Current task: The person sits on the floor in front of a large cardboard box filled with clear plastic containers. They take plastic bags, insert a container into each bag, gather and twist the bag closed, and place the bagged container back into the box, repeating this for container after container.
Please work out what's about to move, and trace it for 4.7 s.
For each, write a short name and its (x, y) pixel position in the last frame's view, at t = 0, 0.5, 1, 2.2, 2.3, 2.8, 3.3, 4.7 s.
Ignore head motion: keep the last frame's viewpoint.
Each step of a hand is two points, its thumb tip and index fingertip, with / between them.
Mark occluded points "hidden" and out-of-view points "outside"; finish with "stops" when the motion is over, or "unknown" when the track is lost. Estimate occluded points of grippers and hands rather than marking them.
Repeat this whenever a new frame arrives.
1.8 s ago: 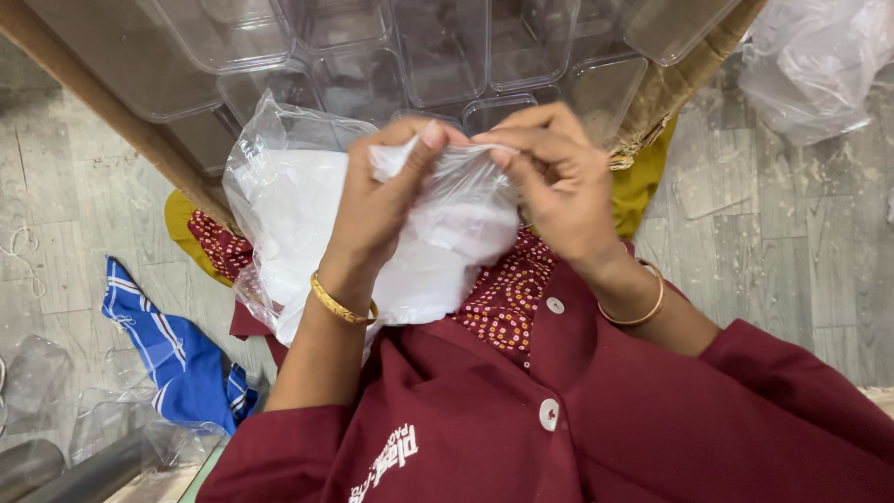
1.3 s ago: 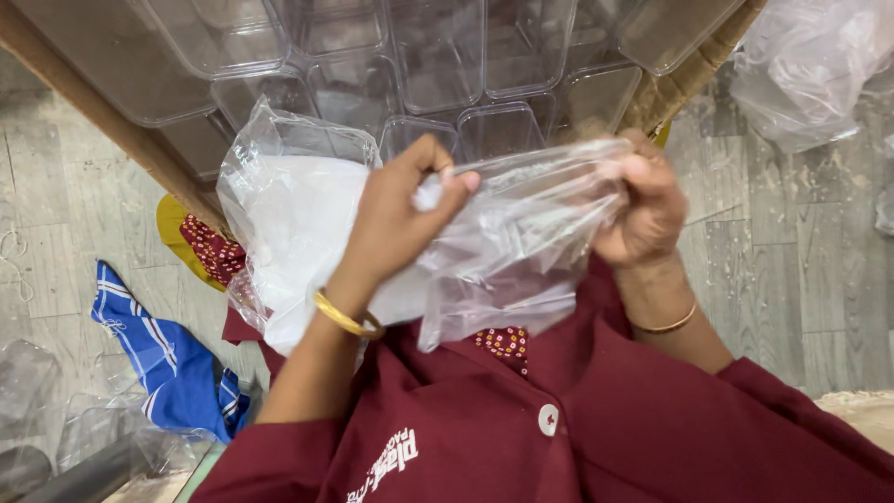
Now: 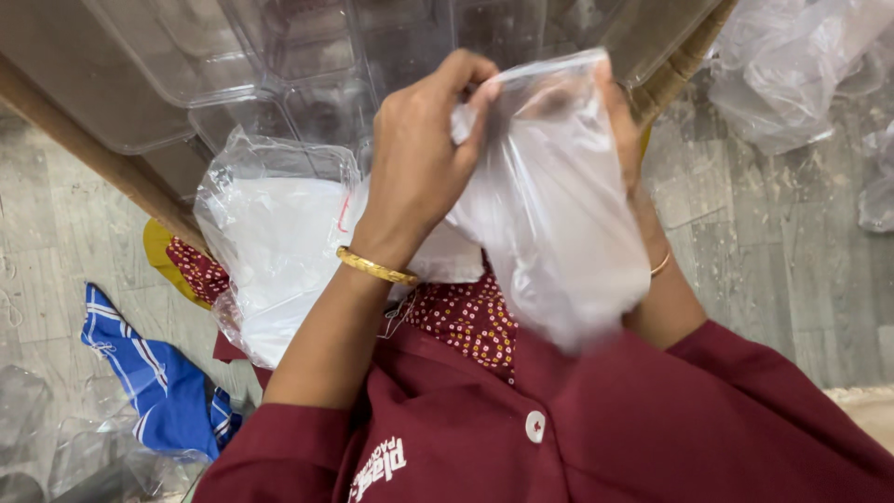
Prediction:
bunch of white plastic bags: (447, 224) (386, 279) (398, 262) (414, 235) (418, 228) (422, 229) (419, 237) (427, 214)
thin translucent plastic bag: (562, 203) (807, 77) (748, 59) hidden hidden hidden hidden hidden
thin translucent plastic bag: hidden hidden hidden hidden hidden (449, 210) (447, 217) (500, 207)
clear plastic container: (559, 175) (807, 77) (748, 59) hidden hidden hidden hidden hidden
clear plastic container: (413, 166) (420, 169) (419, 183) (446, 154) (446, 154) (446, 154) (446, 154) (482, 128)
left hand: (489, 88)/(481, 83) (428, 228)/(414, 148) (409, 198)/(412, 150) (393, 200)/(408, 158) (403, 184)/(411, 164) (424, 184)/(424, 170) (431, 186)/(429, 160) (434, 160)/(447, 149)
right hand: (563, 71)/(534, 68) outside/(893, 16) outside (449, 208)/(448, 195) (456, 199)/(452, 177) (473, 192)/(468, 172) (476, 177)/(465, 161) (555, 130)/(549, 122)

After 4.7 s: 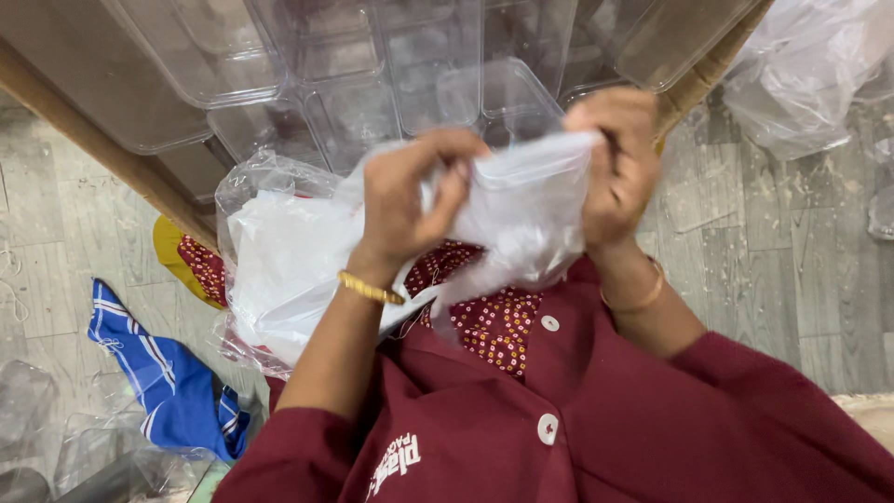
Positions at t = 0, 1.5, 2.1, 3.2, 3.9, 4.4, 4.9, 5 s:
bunch of white plastic bags: (447, 217) (496, 204) (509, 220) (507, 216) (520, 244) (516, 263) (520, 212) (546, 227)
thin translucent plastic bag: hidden hidden (545, 207) (568, 215) (609, 248) (608, 265) (659, 267) (684, 240)
clear plastic container: hidden hidden (586, 132) (586, 132) (644, 164) (611, 238) (661, 259) (689, 232)
left hand: (455, 160)/(470, 149) (506, 98)/(508, 120) (537, 157)/(544, 151) (552, 162)/(531, 157) (589, 189)/(613, 164) (573, 214)/(583, 186) (636, 154)/(637, 133) (630, 158)/(636, 136)
right hand: (585, 130)/(577, 121) (598, 184)/(618, 97) (583, 175)/(580, 162) (668, 164)/(684, 159) (691, 201)/(705, 186) (642, 223)/(635, 213) (724, 193)/(660, 196) (813, 156)/(748, 152)

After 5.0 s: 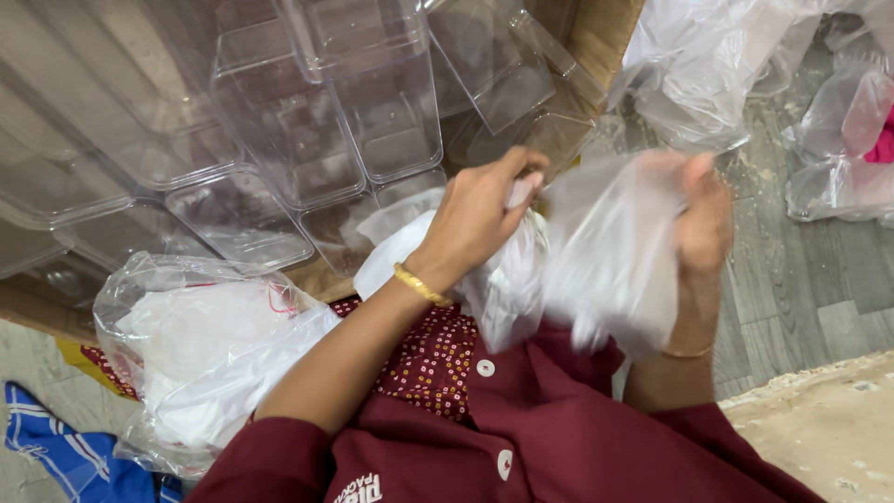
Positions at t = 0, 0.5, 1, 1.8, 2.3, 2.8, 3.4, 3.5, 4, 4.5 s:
bunch of white plastic bags: (468, 265) (477, 265) (472, 268) (407, 325) (412, 345) (417, 352) (430, 265) (435, 272) (446, 302) (435, 325)
thin translucent plastic bag: (612, 251) (705, 40) hidden hidden hidden hidden hidden hidden hidden hidden
thin translucent plastic bag: hidden hidden hidden hidden hidden hidden hidden hidden (484, 284) (491, 308)
clear plastic container: (615, 245) (705, 40) hidden hidden hidden hidden hidden hidden hidden hidden
small clear plastic container: hidden hidden hidden (383, 231) (426, 235) (428, 247) (511, 232) (506, 233) (475, 230) (475, 230)
left hand: (539, 184)/(540, 162) (482, 198)/(493, 177) (467, 184)/(474, 164) (410, 260)/(383, 144) (441, 293)/(425, 168) (452, 306)/(435, 182) (407, 178)/(396, 145) (421, 181)/(415, 152) (474, 249)/(470, 195) (441, 266)/(436, 279)
right hand: (713, 158)/(656, 157) outside (473, 121)/(533, 22) (513, 281)/(522, 185) (491, 295)/(511, 169) (494, 310)/(505, 178) (488, 264)/(585, 182) (490, 260)/(576, 181) (506, 238)/(501, 225) (571, 263)/(561, 296)

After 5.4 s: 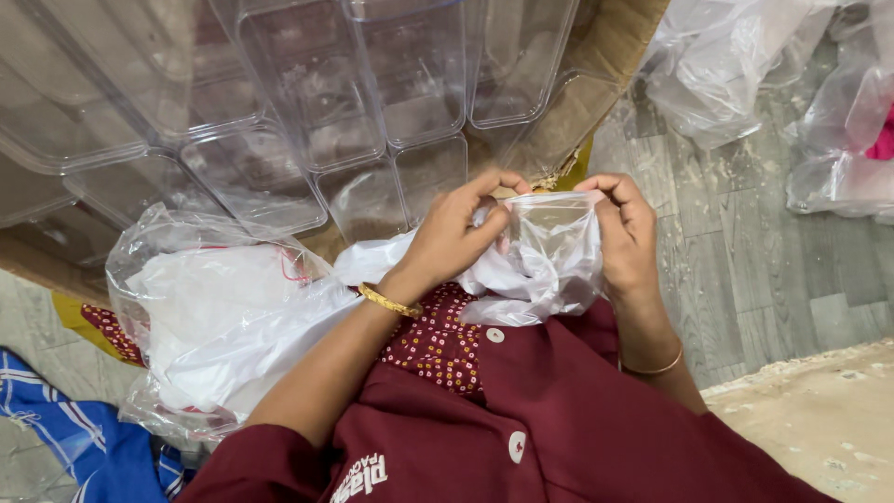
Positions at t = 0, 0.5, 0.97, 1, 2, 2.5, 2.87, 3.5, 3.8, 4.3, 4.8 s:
bunch of white plastic bags: (468, 265) (447, 264) (483, 212) (490, 217) (492, 216) (483, 182) (487, 215) (493, 202) (455, 157) (527, 209) (484, 208)
thin translucent plastic bag: (545, 258) (544, 266) (647, 191) (657, 169) hidden hidden hidden hidden hidden hidden hidden
thin translucent plastic bag: hidden hidden hidden hidden hidden (513, 148) (525, 165) (515, 181) (544, 98) (586, 167) (603, 190)
small clear plastic container: (552, 224) (542, 244) (665, 176) (674, 161) hidden hidden hidden hidden hidden hidden hidden
clear plastic container: hidden hidden hidden hidden hidden (527, 28) (527, 28) (527, 28) (543, 11) (618, 51) (601, 153)
left hand: (505, 211)/(525, 191) (495, 210)/(500, 193) (539, 132)/(545, 112) (529, 130)/(536, 109) (507, 147)/(477, 59) (499, 106)/(470, 117) (484, 90)/(487, 127) (443, 53)/(461, 107) (483, 24)/outside (536, 74)/(551, 25) (548, 67)/(552, 50)
right hand: (594, 196)/(582, 191) (551, 204)/(535, 202) (752, 128)/(703, 124) (772, 120)/(722, 110) (523, 176)/(521, 180) (546, 129)/(533, 124) (597, 63)/(592, 52) (626, 91)/(588, 128) outside (708, 86)/(701, 53) (620, 92)/(606, 86)

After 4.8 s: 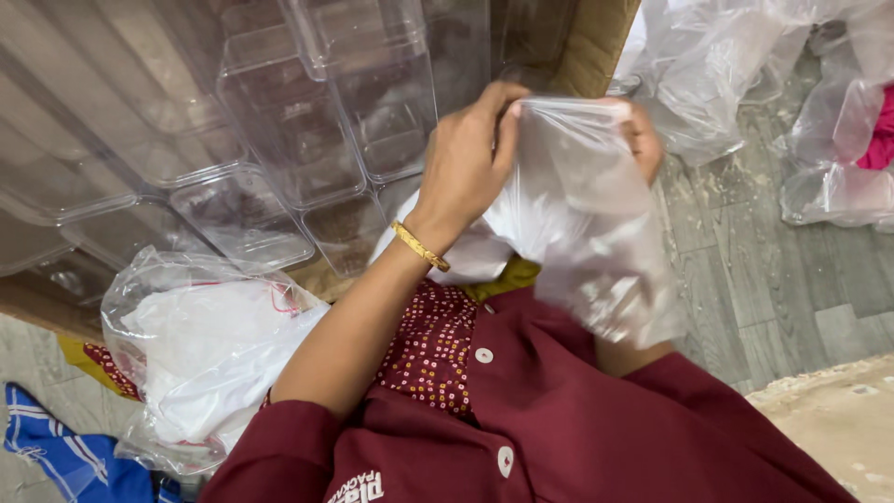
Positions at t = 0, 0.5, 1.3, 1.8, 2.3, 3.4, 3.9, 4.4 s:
bunch of white plastic bags: (468, 238) (489, 258) (495, 251) (499, 235) (501, 249) (476, 247) (470, 282) (481, 269)
thin translucent plastic bag: (587, 217) (656, 194) hidden hidden hidden hidden hidden hidden
thin translucent plastic bag: hidden hidden hidden (538, 194) (542, 207) (567, 216) (513, 255) (509, 276)
clear plastic container: (580, 182) (661, 187) hidden hidden hidden hidden hidden hidden
small clear plastic container: hidden (552, 133) (552, 133) (552, 133) (552, 133) (538, 164) (532, 179) (540, 201)
left hand: (522, 103)/(526, 87) (523, 120)/(522, 118) (513, 149)/(513, 108) (514, 163)/(506, 162) (524, 169)/(521, 195) (504, 167)/(502, 110) (474, 205)/(474, 141) (489, 212)/(498, 152)
right hand: (600, 121)/(586, 115) (759, 125)/(719, 125) (523, 197)/(522, 186) (563, 181)/(561, 172) (592, 159)/(576, 160) (586, 168)/(576, 154) (595, 216)/(577, 207) (589, 228)/(576, 200)

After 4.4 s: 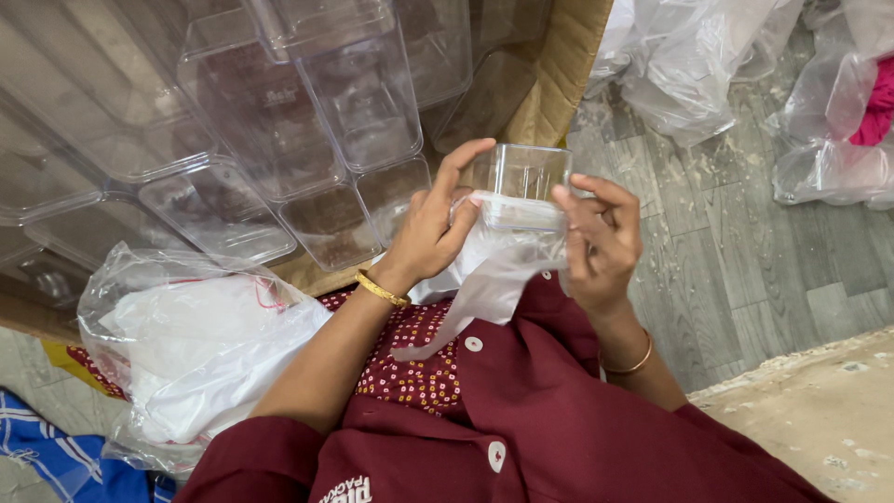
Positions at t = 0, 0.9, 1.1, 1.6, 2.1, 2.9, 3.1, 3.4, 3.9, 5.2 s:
bunch of white plastic bags: (468, 258) (467, 257) (503, 253) (476, 198) (511, 216) (414, 223) (368, 229) (354, 229) (358, 238) (345, 211)
thin translucent plastic bag: (496, 265) (544, 235) (587, 196) (583, 185) (747, 189) hidden hidden hidden hidden hidden
thin translucent plastic bag: hidden hidden hidden hidden hidden hidden hidden (358, 161) (371, 196) (463, 125)
small clear plastic container: (524, 189) (546, 196) (616, 182) (581, 141) (747, 189) hidden hidden hidden hidden hidden
clear plastic container: hidden hidden hidden hidden hidden hidden hidden outside outside (442, 92)
left hand: (475, 201)/(482, 139) (507, 176)/(516, 144) (549, 166)/(568, 147) (552, 65)/(547, 63) (528, 115)/(527, 104) (337, 91)/(379, 94) (220, 99)/(298, 97) (320, 149)/(313, 144) (312, 137)/(324, 141) (320, 32)/(314, 13)
right hand: (576, 215)/(562, 187) (593, 166)/(587, 156) (627, 165)/(634, 149) (599, 100)/(586, 97) (805, 209)/(776, 213) (539, 157)/(510, 109) (379, 157)/(374, 138) (380, 132)/(374, 118) (372, 113)/(363, 103) (448, 3)/(434, 2)

